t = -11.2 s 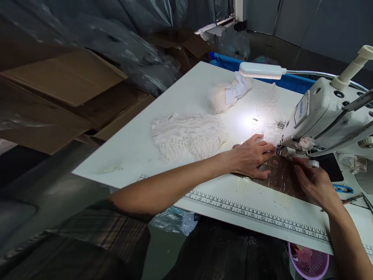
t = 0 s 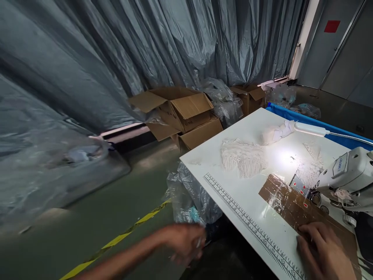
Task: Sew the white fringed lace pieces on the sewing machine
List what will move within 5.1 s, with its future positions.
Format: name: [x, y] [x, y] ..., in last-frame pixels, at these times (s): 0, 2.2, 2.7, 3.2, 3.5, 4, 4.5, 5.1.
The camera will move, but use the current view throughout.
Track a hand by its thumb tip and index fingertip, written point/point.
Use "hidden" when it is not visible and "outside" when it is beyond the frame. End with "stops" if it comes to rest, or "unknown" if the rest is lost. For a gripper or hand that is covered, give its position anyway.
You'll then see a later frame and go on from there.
white fringed lace piece: hidden [281, 250] [293, 221] [300, 208] [309, 216] [287, 199] [290, 200] [291, 200]
left hand: [224, 233]/[217, 237] [296, 261]/[293, 252] [294, 197]/[292, 192] unknown

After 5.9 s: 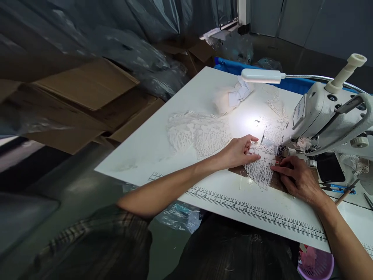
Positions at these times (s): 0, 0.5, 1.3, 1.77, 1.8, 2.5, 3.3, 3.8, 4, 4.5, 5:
white fringed lace piece: [261, 163] [266, 168] [261, 165] [263, 173] [263, 173] [268, 170] [268, 170] [270, 170] [271, 167] [273, 160] [269, 151]
left hand: [258, 156]/[258, 141] [269, 170]/[273, 163] [267, 146]/[258, 147] [272, 166]/[272, 159] [272, 167]/[271, 158] [272, 165]/[278, 156] [273, 164]/[277, 154] [273, 166]/[274, 162] [273, 165]/[274, 158] [275, 160]/[277, 151] [270, 137]/[276, 132]
right hand: [282, 172]/[270, 167] [282, 172]/[269, 168] [281, 173]/[269, 168] [282, 172]/[269, 168] [282, 172]/[269, 168] [284, 172]/[271, 169] [284, 172]/[271, 169] [284, 172]/[272, 167] [284, 171]/[273, 162] [283, 168]/[276, 156] [296, 162]/[288, 156]

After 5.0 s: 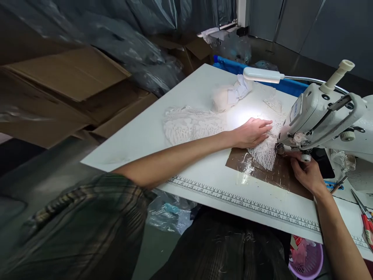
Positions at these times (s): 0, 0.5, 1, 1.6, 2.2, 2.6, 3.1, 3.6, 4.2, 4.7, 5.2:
white fringed lace piece: [265, 149] [272, 154] [273, 156] [274, 153] [273, 155] [272, 150] [269, 142] [269, 138] [269, 134] [268, 130] [268, 127]
left hand: [267, 136]/[272, 131] [268, 163]/[265, 164] [270, 159]/[268, 161] [269, 163]/[266, 166] [268, 165]/[263, 168] [264, 172]/[260, 170] [265, 171]/[266, 164] [265, 170]/[267, 159] [266, 169]/[270, 155] [268, 169]/[272, 151] [269, 167]/[277, 145]
right hand: [291, 160]/[283, 154] [282, 166]/[278, 159] [279, 164]/[275, 159] [277, 175]/[265, 171] [280, 167]/[271, 157] [280, 168]/[270, 161] [279, 165]/[271, 156] [277, 165]/[272, 155] [279, 165]/[273, 155] [292, 154]/[286, 164] [286, 158]/[284, 156]

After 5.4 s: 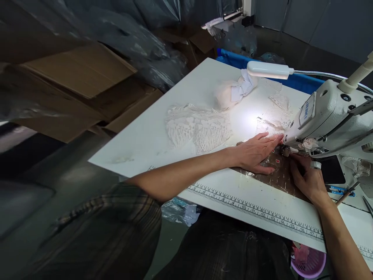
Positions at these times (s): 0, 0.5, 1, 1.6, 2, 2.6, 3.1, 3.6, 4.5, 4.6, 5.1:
white fringed lace piece: [273, 129] [271, 124] [263, 126] [273, 134] stops
white fringed lace piece: hidden hidden hidden [208, 134] [257, 179] [272, 174] [277, 175] [264, 169] [262, 171] stops
left hand: [274, 170]/[287, 136] [277, 152]/[282, 129] [271, 145]/[274, 129] [218, 125]/[216, 134] [253, 163]/[257, 166] [257, 157]/[268, 151] [271, 171]/[271, 167] [266, 167]/[266, 151] [265, 166]/[262, 147] stops
right hand: [291, 162]/[288, 157] [287, 166]/[285, 151] [289, 164]/[286, 154] [291, 163]/[287, 155] [258, 206]/[260, 196] [290, 162]/[293, 164] [289, 166]/[294, 165] [283, 170]/[276, 162] [279, 172]/[272, 159] [280, 173]/[272, 161] [278, 180]/[267, 171]

